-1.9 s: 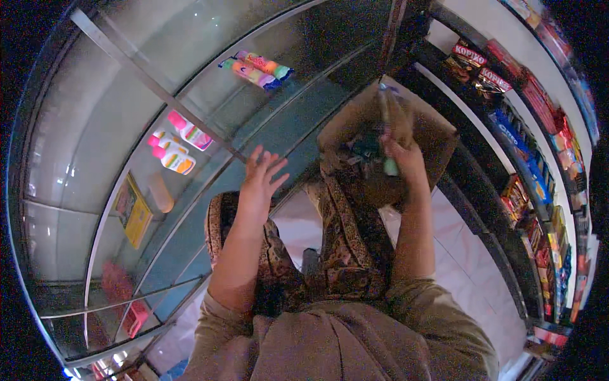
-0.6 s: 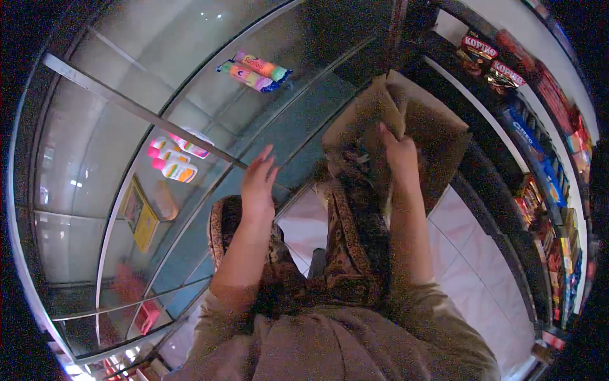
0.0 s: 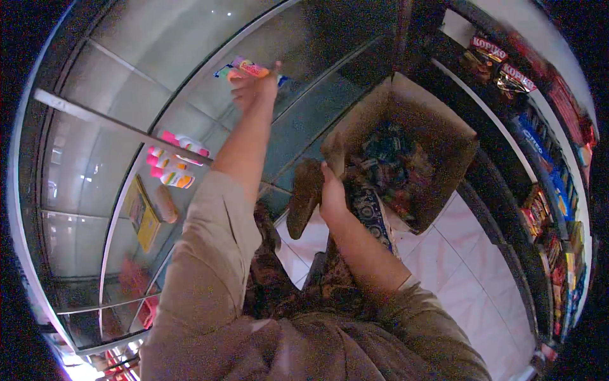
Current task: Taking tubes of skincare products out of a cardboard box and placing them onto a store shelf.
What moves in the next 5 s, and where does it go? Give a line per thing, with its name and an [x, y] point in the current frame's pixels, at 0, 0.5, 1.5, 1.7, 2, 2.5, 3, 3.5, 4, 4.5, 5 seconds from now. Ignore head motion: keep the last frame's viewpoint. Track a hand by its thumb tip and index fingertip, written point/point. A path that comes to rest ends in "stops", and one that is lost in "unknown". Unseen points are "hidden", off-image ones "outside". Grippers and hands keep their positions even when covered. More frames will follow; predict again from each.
brown wiping cloth: [309, 189] [301, 175] [327, 154] [321, 149] [308, 153] [293, 159] [286, 165] [287, 170] [277, 173] [311, 238] [326, 203]
multicolored tube pack: [253, 68] [250, 70] [295, 202] [292, 202] [272, 211] [273, 231] [287, 213] [288, 217] [278, 218] [268, 209] [252, 220]
multicolored tube pack: [240, 75] [237, 67] [275, 198] [271, 206] [251, 216] [246, 206] [230, 199] [231, 190] [236, 192] [209, 200] [200, 215]
left hand: [281, 67]/[228, 76] [262, 83]/[233, 72] [297, 229]/[276, 194] [294, 216]/[267, 195] [278, 229]/[283, 214] [281, 220]/[262, 197] [269, 190]/[261, 186] [273, 182]/[258, 174] [268, 183]/[266, 177] [255, 184]/[246, 172] [250, 194]/[241, 182]
right hand: [326, 163]/[319, 159] [299, 169]/[305, 171] [330, 153]/[315, 156] [324, 152]/[308, 155] [314, 154]/[297, 156] [287, 172]/[283, 180] [301, 174]/[281, 187] [297, 178]/[281, 189] [288, 181]/[275, 196] [298, 178]/[287, 190] [335, 156]/[328, 161]

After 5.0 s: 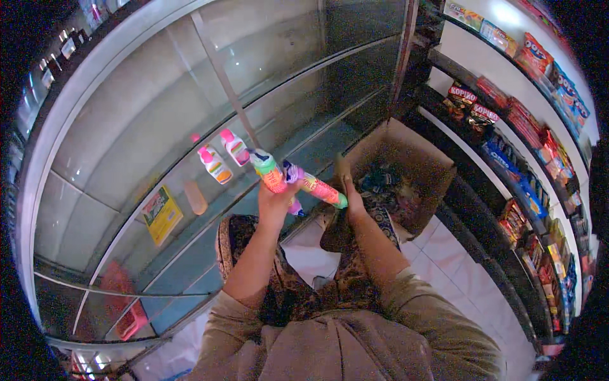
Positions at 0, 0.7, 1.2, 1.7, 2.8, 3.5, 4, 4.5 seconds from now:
brown wiping cloth: [338, 217] [296, 190] [317, 195] [417, 191] [336, 156] [328, 197] [320, 203] [316, 189]
multicolored tube pack: [315, 188] [315, 244] [301, 175] hidden hidden hidden hidden hidden
multicolored tube pack: [274, 179] [275, 193] [275, 178] [296, 179] [321, 192] [303, 210] [310, 197] [300, 194]
left hand: [299, 182]/[291, 174] [284, 204]/[281, 191] [289, 174]/[284, 174] [280, 163]/[300, 171] [319, 184]/[319, 187] [308, 204]/[305, 203] [303, 194]/[308, 189] [301, 178]/[293, 181]
right hand: [349, 176]/[340, 184] [301, 201]/[297, 195] [321, 203]/[320, 202] [418, 197]/[421, 189] [343, 155]/[327, 165] [347, 174]/[328, 176] [316, 196]/[310, 198] [313, 199]/[311, 206]

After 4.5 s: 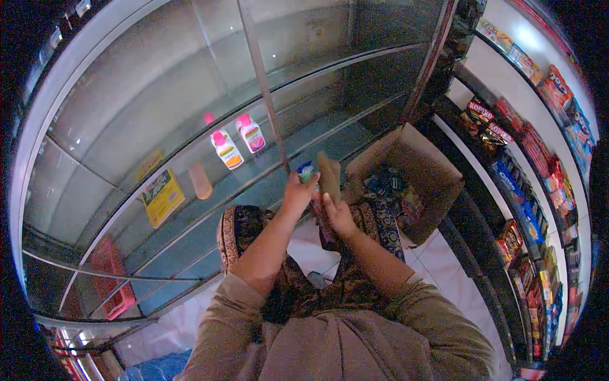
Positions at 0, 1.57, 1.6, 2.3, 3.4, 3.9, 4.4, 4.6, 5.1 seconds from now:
brown wiping cloth: [328, 186] [333, 178] [334, 178] [393, 202] [393, 201] [396, 202] [369, 159] [283, 180] [277, 191]
multicolored tube pack: [311, 189] [321, 172] [321, 172] hidden hidden hidden hidden hidden hidden
white bottle with orange label and pink cap: [228, 152] [228, 152] [228, 152] [228, 152] [224, 149] [226, 148] [249, 194] [253, 195] [264, 197]
white bottle with orange label and pink cap: hidden hidden hidden hidden [219, 138] [224, 138] [250, 176] [256, 175] [272, 173]
left hand: [314, 172]/[304, 174] [309, 151]/[308, 145] [311, 150]/[313, 143] [278, 167]/[279, 159] [238, 149]/[203, 143] [241, 147]/[218, 141] [239, 171]/[248, 172] [271, 197]/[284, 187] [273, 199]/[278, 190]
right hand: [324, 196]/[320, 202] [325, 202]/[325, 188] [323, 207]/[323, 191] [402, 191]/[394, 190] [396, 207]/[394, 195] [398, 209]/[394, 193] [374, 158]/[370, 152] [283, 216]/[283, 196] [283, 226]/[287, 193]

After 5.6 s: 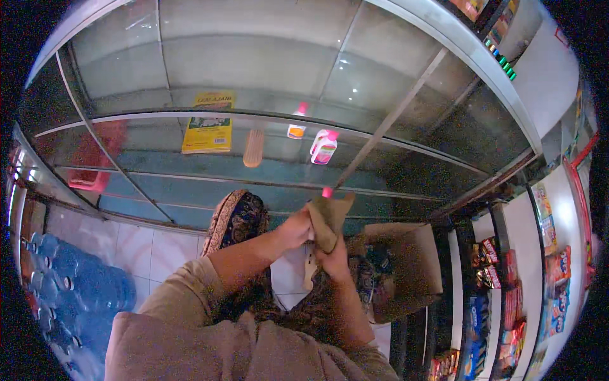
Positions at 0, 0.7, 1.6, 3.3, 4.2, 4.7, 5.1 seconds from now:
brown wiping cloth: [328, 219] [365, 223] [342, 215] [388, 265] [335, 212] [357, 231] [346, 218]
white bottle with orange label and pink cap: [305, 211] [324, 221] [325, 222] [355, 224] [342, 218] [336, 216] [339, 240]
white bottle with orange label and pink cap: [327, 197] [340, 217] [329, 233] [410, 282] hidden hidden hidden
left hand: [319, 225]/[325, 211] [341, 215]/[341, 218] [327, 220]/[328, 218] [331, 198]/[333, 207] [325, 202]/[335, 206] [329, 214]/[328, 212] [329, 217]/[341, 235]
right hand: [314, 244]/[330, 226] [345, 234]/[346, 232] [319, 243]/[336, 223] [395, 262]/[397, 256] [319, 234]/[329, 228] [356, 229]/[350, 236] [335, 228]/[335, 227]

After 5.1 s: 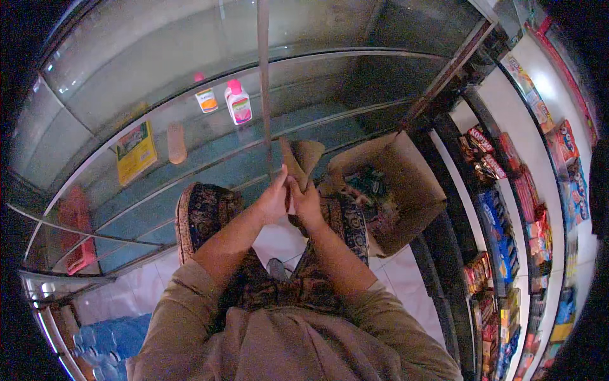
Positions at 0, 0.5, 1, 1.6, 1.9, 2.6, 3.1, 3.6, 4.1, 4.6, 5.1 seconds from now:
brown wiping cloth: [302, 162] [340, 181] [346, 186] [357, 181] [342, 164] [265, 177] [282, 173] [300, 169] [291, 162] [303, 169] [331, 190]
white bottle with orange label and pink cap: [287, 195] [358, 177] hidden hidden hidden hidden hidden hidden hidden hidden hidden
white bottle with pink label and pink cap: [239, 105] [239, 105] [239, 105] [244, 102] [231, 128] [243, 156] [252, 175] [268, 180] [275, 177] [280, 166] [292, 171]
white bottle with pink label and pink cap: [232, 96] [232, 96] [232, 96] [234, 95] [219, 120] hidden hidden [285, 177] [311, 177] [329, 177] [343, 177]
left hand: [281, 170]/[304, 183] [282, 169]/[291, 165] [232, 141]/[233, 131] [250, 113]/[235, 99] [237, 128]/[231, 117] [265, 189]/[274, 186] [270, 180]/[267, 172] [283, 177]/[286, 172] [282, 177]/[282, 177] [295, 174]/[291, 178] [305, 165]/[307, 169]
right hand: [292, 178]/[296, 175] [376, 177]/[367, 171] [390, 184]/[380, 172] [386, 175]/[377, 170] [352, 164]/[342, 157] [265, 212]/[284, 173] [273, 200]/[276, 190] [299, 186]/[300, 178] [300, 190]/[301, 166] [301, 186]/[308, 173] [346, 179]/[342, 177]

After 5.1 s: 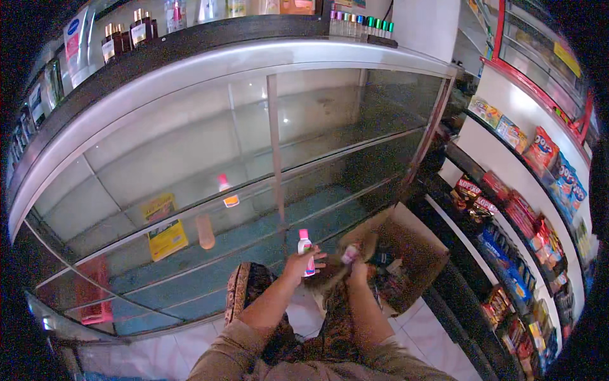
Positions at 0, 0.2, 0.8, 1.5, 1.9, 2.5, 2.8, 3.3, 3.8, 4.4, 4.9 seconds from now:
brown wiping cloth: [343, 267] [342, 261] [330, 260] [298, 251] [323, 245] [331, 252] [329, 246] [385, 244] [372, 249] [333, 242] [277, 254]
white bottle with orange label and pink cap: [228, 194] [228, 194] [228, 194] [228, 194] [228, 194] [228, 194] [228, 194] [228, 194] [229, 194] [241, 228] [280, 275]
white bottle with pink label and pink cap: [305, 253] [294, 253] [283, 258] [303, 262] [315, 264] [303, 252] [317, 272] [387, 254] hidden hidden hidden
left hand: [316, 248]/[319, 251] [302, 245]/[306, 247] [297, 251]/[296, 252] [301, 245]/[314, 250] [320, 257]/[314, 252] [307, 253]/[299, 245] [323, 267]/[308, 255] [252, 218]/[249, 217] [231, 199]/[221, 189] [234, 220]/[238, 218] [272, 262]/[278, 254]
right hand: [355, 255]/[351, 254] [367, 251]/[360, 250] [360, 247]/[358, 246] [308, 261]/[308, 250] [320, 256]/[326, 251] [341, 249]/[333, 249] [328, 249]/[327, 252] [397, 250]/[406, 250] [382, 258]/[393, 248] [367, 236]/[349, 228] [283, 268]/[292, 254]

